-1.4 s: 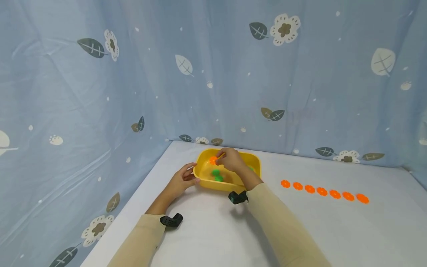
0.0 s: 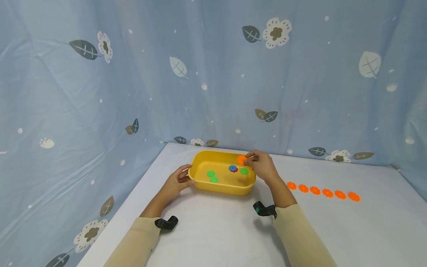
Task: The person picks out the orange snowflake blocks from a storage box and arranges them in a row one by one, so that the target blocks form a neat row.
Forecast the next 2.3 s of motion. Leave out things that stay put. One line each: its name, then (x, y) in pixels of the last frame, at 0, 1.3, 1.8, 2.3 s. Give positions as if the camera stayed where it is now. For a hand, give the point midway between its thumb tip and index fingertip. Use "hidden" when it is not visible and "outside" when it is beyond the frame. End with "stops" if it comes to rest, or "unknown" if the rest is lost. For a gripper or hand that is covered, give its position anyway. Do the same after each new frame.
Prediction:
orange snowflake block: (242, 159) (296, 173) (320, 181) (345, 190)
right hand: (244, 161) (301, 173) (326, 183) (354, 192)

